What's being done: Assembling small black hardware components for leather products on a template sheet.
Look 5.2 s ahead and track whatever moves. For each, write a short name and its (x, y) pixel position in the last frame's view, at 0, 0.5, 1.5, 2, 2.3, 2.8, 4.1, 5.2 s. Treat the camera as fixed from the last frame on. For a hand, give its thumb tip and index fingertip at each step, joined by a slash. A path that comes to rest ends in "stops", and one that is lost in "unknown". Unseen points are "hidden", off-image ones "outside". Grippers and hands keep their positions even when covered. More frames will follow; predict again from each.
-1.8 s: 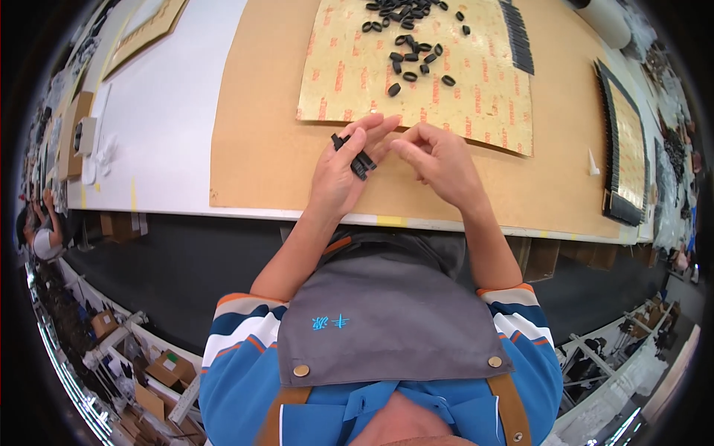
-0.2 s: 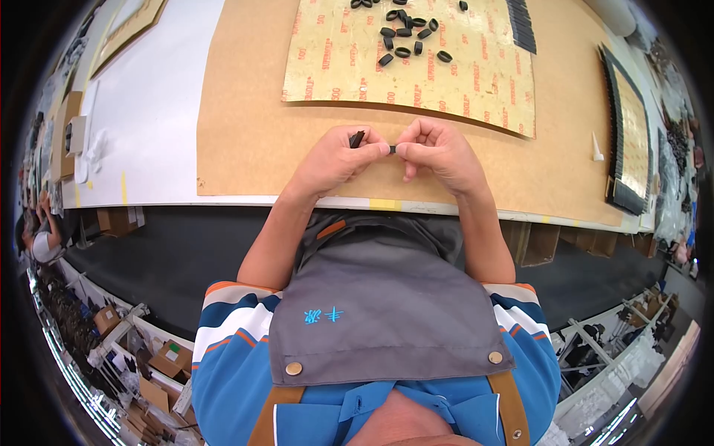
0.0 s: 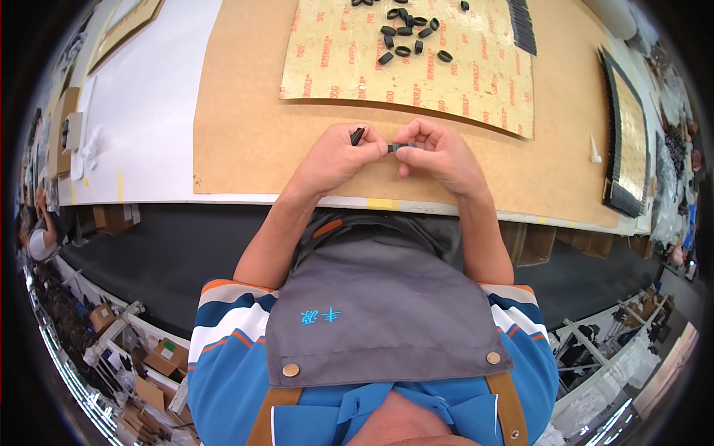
bunch of black strips: (357, 136) (364, 138) (365, 138) (364, 140) (360, 143) (342, 141) (354, 131) (362, 132)
left hand: (383, 147)/(378, 158) (386, 151)/(380, 157) (383, 153)/(376, 160) (385, 153)/(381, 159) (383, 157)/(379, 163) (358, 114)/(381, 111) (385, 139)/(381, 148) (385, 145)/(378, 150)
right hand: (402, 151)/(399, 145) (410, 149)/(404, 146) (401, 151)/(405, 148) (410, 140)/(407, 150) (391, 156)/(400, 173) (382, 124)/(389, 123) (400, 139)/(395, 141) (415, 147)/(406, 141)

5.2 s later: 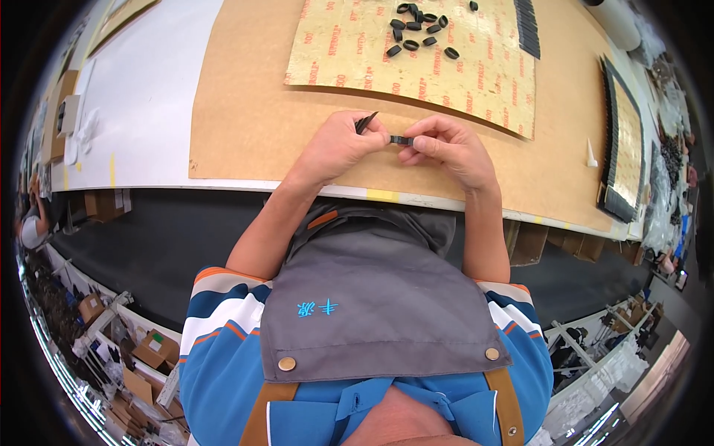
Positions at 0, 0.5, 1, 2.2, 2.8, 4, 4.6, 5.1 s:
black leather loop strip: hidden hidden hidden hidden hidden (387, 137) (395, 143) (403, 142)
left hand: (387, 137)/(380, 142) (387, 139)/(380, 145) (386, 140)/(380, 145) (385, 140)/(384, 145) (376, 109)/(402, 102) (392, 143)/(382, 141) (389, 143)/(379, 150) (390, 143)/(379, 148)
right hand: (417, 140)/(409, 133) (403, 139)/(406, 137) (402, 139)/(405, 139) (390, 144)/(403, 164) (375, 132)/(379, 136) (399, 140)/(397, 139) (403, 144)/(401, 143) (420, 138)/(409, 133)

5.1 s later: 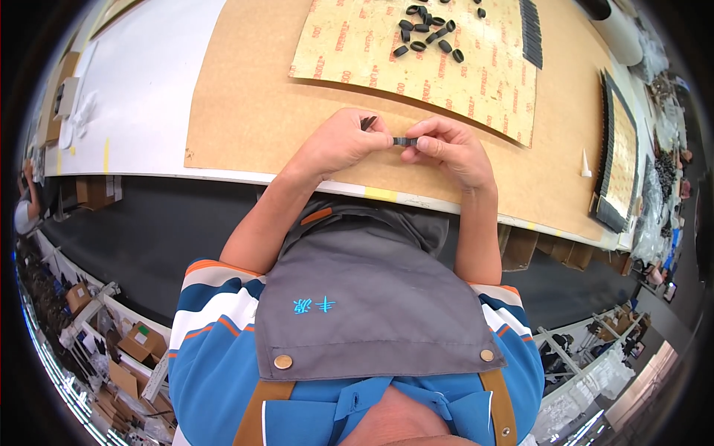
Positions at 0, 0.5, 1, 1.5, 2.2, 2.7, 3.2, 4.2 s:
bunch of black strips: (367, 123) (369, 126) (370, 126) (361, 125) (347, 125) (365, 133) (352, 124) (358, 124)
black leather loop strip: (404, 142) (397, 145) (396, 145) hidden hidden (454, 62) stops
black leather loop strip: hidden hidden hidden hidden hidden hidden (388, 118) (396, 142)
left hand: (391, 142)/(379, 147) (389, 144)/(383, 148) (388, 146)/(383, 147) (389, 146)/(384, 149) (373, 135)/(370, 143) (373, 106)/(395, 95) (379, 115)/(375, 121) (387, 143)/(382, 148)
right hand: (421, 139)/(411, 133) (405, 144)/(406, 141) (403, 145)/(407, 143) (397, 143)/(403, 141) (380, 142)/(386, 154) (371, 129)/(375, 133) (397, 121)/(397, 121) (406, 145)/(399, 141)

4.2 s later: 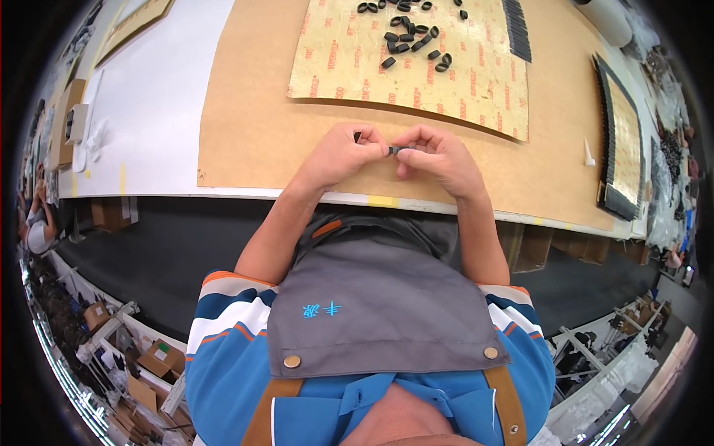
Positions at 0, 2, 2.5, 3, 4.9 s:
bunch of black strips: (357, 136) (353, 142) (347, 136) (346, 127) hidden
black leather loop strip: (395, 149) (383, 155) (380, 149) hidden hidden
left hand: (386, 151)/(382, 156) (379, 150)/(373, 156) (372, 148)/(368, 150) (372, 134)/(368, 138) (379, 125)/(382, 129)
right hand: (404, 152)/(397, 149) (391, 151)/(394, 148) (389, 152)/(392, 164) (380, 139)/(389, 149) (399, 129)/(398, 128)

